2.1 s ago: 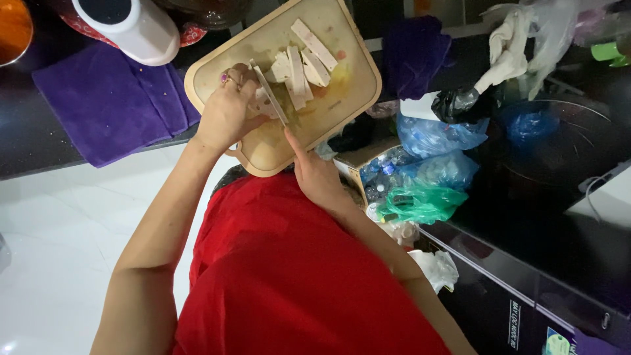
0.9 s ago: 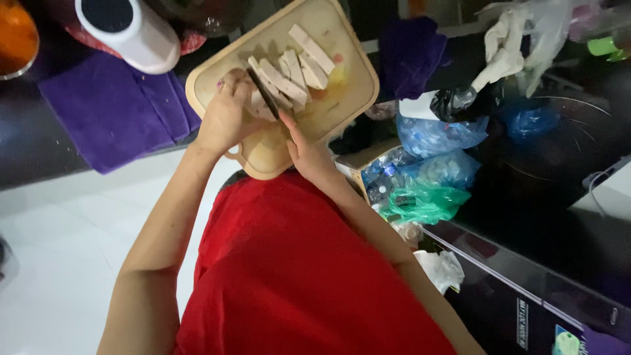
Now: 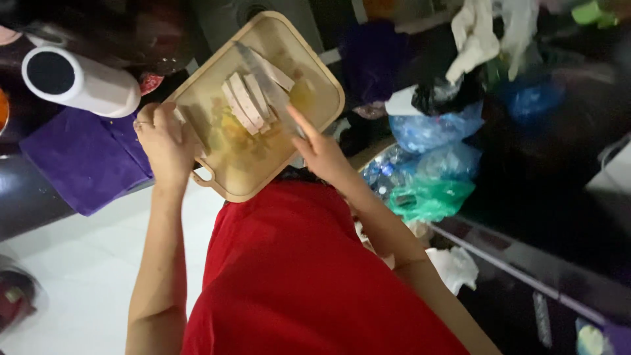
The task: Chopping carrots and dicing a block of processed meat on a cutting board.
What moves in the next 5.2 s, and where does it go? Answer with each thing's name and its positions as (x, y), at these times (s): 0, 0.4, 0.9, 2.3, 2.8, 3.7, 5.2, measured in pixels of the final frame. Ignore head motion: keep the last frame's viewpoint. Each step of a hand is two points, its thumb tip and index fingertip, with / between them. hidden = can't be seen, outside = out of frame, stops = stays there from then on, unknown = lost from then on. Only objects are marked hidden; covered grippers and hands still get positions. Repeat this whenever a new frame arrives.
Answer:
kitchen knife: (272, 91) (319, 69) (323, 85) (308, 75) (303, 77) (314, 76) (298, 79)
half-round block of processed meat: (189, 133) (248, 99) stops
bunch of pale meat slices and strips: (256, 94) (269, 96) (277, 102) (282, 98) (285, 98) (269, 90) (274, 82)
left hand: (186, 123)/(177, 107) (279, 95)/(245, 79) (287, 86)/(283, 76) (300, 88)/(289, 73) (299, 91)/(292, 76) (309, 92)/(305, 76) (298, 94)/(295, 82)
right hand: (294, 143)/(289, 107) (345, 115)/(337, 83) (354, 123)/(344, 92) (342, 121)/(331, 90) (334, 118)/(323, 86) (338, 123)/(333, 89) (329, 125)/(318, 94)

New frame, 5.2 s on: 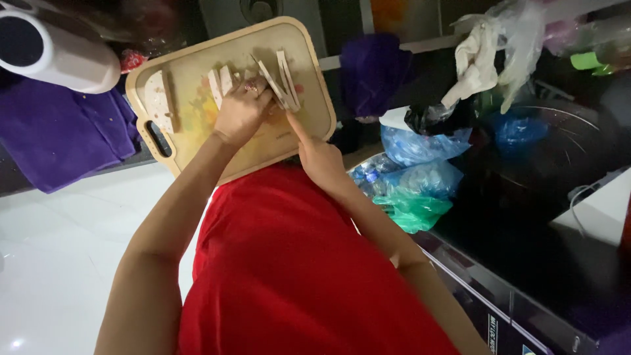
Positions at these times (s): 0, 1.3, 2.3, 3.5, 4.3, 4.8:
kitchen knife: (275, 91) (298, 132) (298, 123) (298, 111) (309, 123) (300, 115)
bunch of pale meat slices and strips: (258, 85) (258, 96) (262, 101) (260, 95) (272, 98) (267, 98)
left hand: (273, 107)/(271, 94) (251, 65)/(256, 55) (258, 97)/(258, 81) (254, 62)/(247, 55) (280, 72)/(266, 63) (277, 79)/(263, 55)
right hand: (301, 142)/(293, 110) (320, 173)/(315, 142) (311, 163)/(310, 131) (310, 161)/(314, 130) (329, 176)/(330, 146) (319, 165)/(318, 135)

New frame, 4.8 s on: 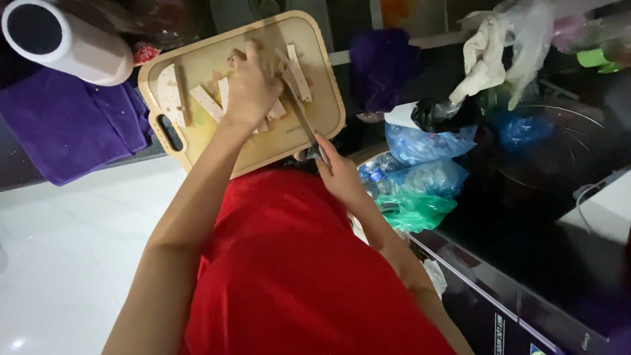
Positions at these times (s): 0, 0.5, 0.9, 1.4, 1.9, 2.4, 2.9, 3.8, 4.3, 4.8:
kitchen knife: (300, 112) (274, 115) (274, 110) (280, 104) (270, 94) (270, 87) (271, 99) (281, 97) (280, 100) (284, 111)
bunch of pale meat slices and strips: (266, 95) (248, 94) (245, 92) (251, 86) (250, 83) (252, 83) (255, 82) (249, 91) (252, 97) (254, 92)
left hand: (277, 75)/(263, 51) (252, 109)/(239, 84) (257, 117)/(253, 93) (260, 113)/(261, 86) (256, 108)/(261, 92) (257, 108)/(259, 89) (255, 98)/(256, 87) (242, 88)/(246, 78) (246, 92)/(254, 81) (245, 103)/(252, 95)
right hand: (318, 163)/(318, 133) (292, 159)/(291, 128) (289, 154)/(290, 126) (292, 150)/(293, 121) (292, 149)/(288, 117) (293, 140)/(289, 107) (294, 152)/(287, 119) (299, 154)/(298, 118) (297, 156)/(298, 120) (304, 165)/(303, 129)

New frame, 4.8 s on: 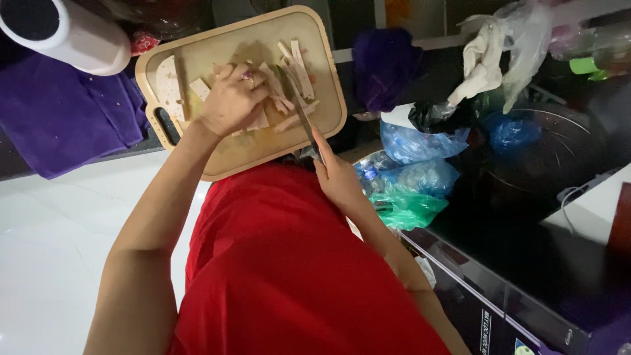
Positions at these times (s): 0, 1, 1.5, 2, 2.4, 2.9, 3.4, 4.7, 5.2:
kitchen knife: (298, 108) (293, 94) (292, 107) (286, 134) (240, 111) (242, 94) (237, 76) (242, 97) (243, 108)
bunch of pale meat slices and strips: (268, 89) (270, 89) (268, 90) (252, 97) (251, 91) (255, 84) (258, 76) (264, 84) (262, 83)
left hand: (258, 100)/(265, 91) (272, 102)/(272, 91) (272, 101)/(272, 85) (214, 119)/(208, 104) (223, 113)/(218, 100) (231, 114)/(229, 99) (228, 115)/(226, 102) (234, 122)/(231, 102) (233, 120)/(230, 105)
right hand: (316, 163)/(317, 127) (314, 148)/(309, 113) (313, 155)/(308, 119) (310, 180)/(306, 145) (262, 170)/(260, 135) (260, 155)/(258, 121) (259, 149)/(256, 112) (257, 161)/(260, 124) (262, 170)/(257, 135)

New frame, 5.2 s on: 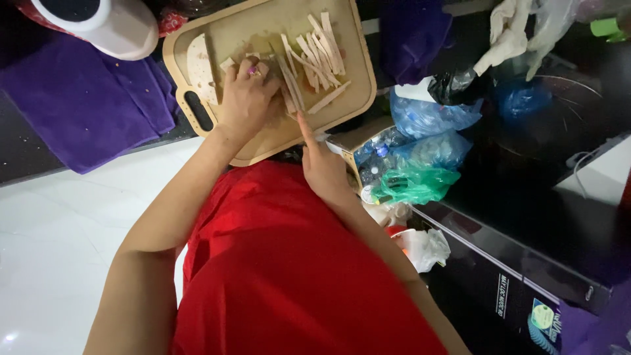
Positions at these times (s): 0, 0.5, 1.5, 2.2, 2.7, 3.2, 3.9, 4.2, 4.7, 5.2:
kitchen knife: (289, 85) (277, 49) (284, 73) (281, 76) (274, 60) (271, 45) (270, 66) (269, 60) (276, 64) (270, 71)
left hand: (277, 97)/(275, 82) (278, 96)/(276, 83) (253, 76)/(243, 53) (263, 88)/(267, 75) (262, 88)/(265, 72) (261, 86)/(258, 60) (261, 86)/(255, 67) (261, 98)/(257, 70) (255, 90)/(251, 65) (249, 94)/(239, 62)
right hand: (304, 149)/(304, 112) (295, 121)/(295, 83) (290, 142)/(295, 102) (300, 138)/(299, 98) (296, 129)/(292, 88) (293, 120)/(290, 75) (294, 135)/(290, 94) (294, 123)/(288, 82) (295, 127)/(292, 85) (295, 133)/(290, 92)

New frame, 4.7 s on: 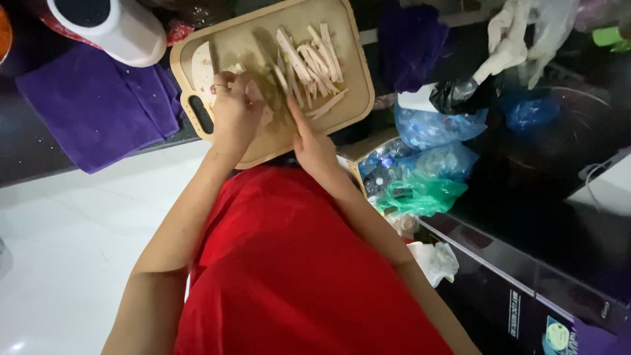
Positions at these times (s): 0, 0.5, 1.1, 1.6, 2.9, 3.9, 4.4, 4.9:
kitchen knife: (276, 71) (270, 78) (273, 83) (274, 74) (271, 83) (307, 80) (363, 70) (376, 41)
bunch of pale meat slices and strips: (302, 65) (298, 67) (297, 67) (300, 71) (302, 65) (301, 69) (314, 77) (303, 87)
left hand: (256, 97)/(251, 73) (251, 100)/(240, 70) (261, 107)/(261, 90) (264, 106)/(265, 87) (265, 100)/(261, 85) (272, 89)/(256, 69) (335, 72)/(310, 47) (358, 101)/(356, 99)
right hand: (296, 132)/(291, 91) (296, 138)/(291, 98) (297, 145)/(295, 108) (294, 133)/(290, 93) (300, 147)/(295, 110) (329, 132)/(333, 95) (380, 111)/(378, 88) (398, 94)/(394, 69)

